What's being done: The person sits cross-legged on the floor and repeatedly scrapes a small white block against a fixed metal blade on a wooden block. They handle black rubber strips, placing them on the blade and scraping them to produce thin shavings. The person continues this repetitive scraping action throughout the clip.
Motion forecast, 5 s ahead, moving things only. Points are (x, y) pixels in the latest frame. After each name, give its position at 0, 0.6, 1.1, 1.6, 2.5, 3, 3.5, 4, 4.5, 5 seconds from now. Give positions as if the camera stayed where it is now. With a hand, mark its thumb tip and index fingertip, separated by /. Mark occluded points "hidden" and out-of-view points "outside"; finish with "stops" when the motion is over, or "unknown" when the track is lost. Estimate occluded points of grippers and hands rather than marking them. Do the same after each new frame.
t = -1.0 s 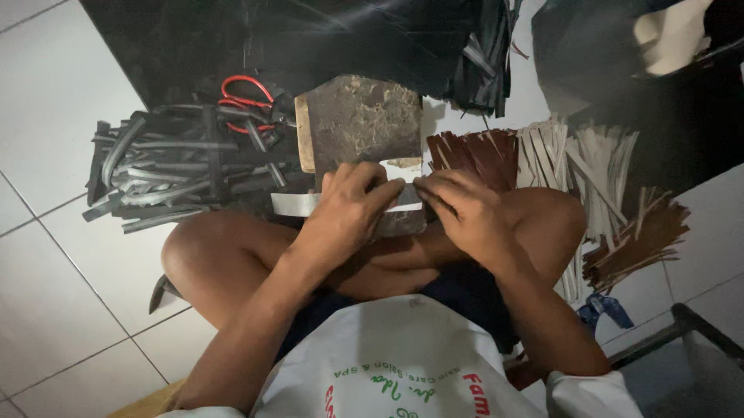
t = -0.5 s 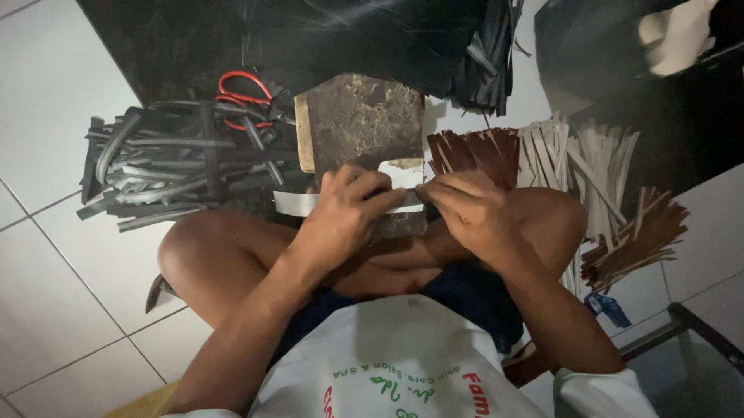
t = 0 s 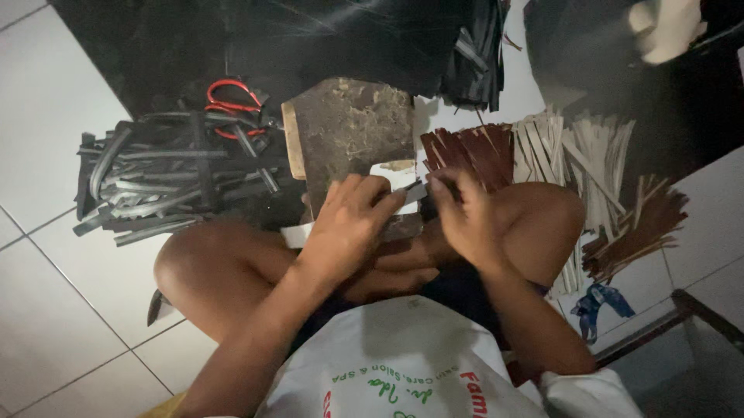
black rubber strip with pale underside: (378, 207) (380, 212) (397, 207) (415, 207) (425, 198) (428, 190) (442, 188) (364, 204) (355, 212) (363, 213)
left hand: (385, 220)/(401, 195) (378, 222)/(397, 201) (381, 225)/(399, 202) (380, 228)/(400, 205) (385, 225)/(406, 204) (391, 221)/(417, 198) (446, 224)/(451, 197) (363, 218)/(370, 166) (390, 220)/(398, 195) (377, 232)/(400, 199)
right hand: (434, 184)/(431, 174) (429, 170)/(423, 177) (440, 156)/(435, 164) (446, 149)/(443, 157) (445, 137)/(448, 147) (444, 122)/(449, 133) (641, 198)/(626, 188) (426, 203)/(423, 184) (428, 204)/(418, 187) (432, 207)/(418, 198)

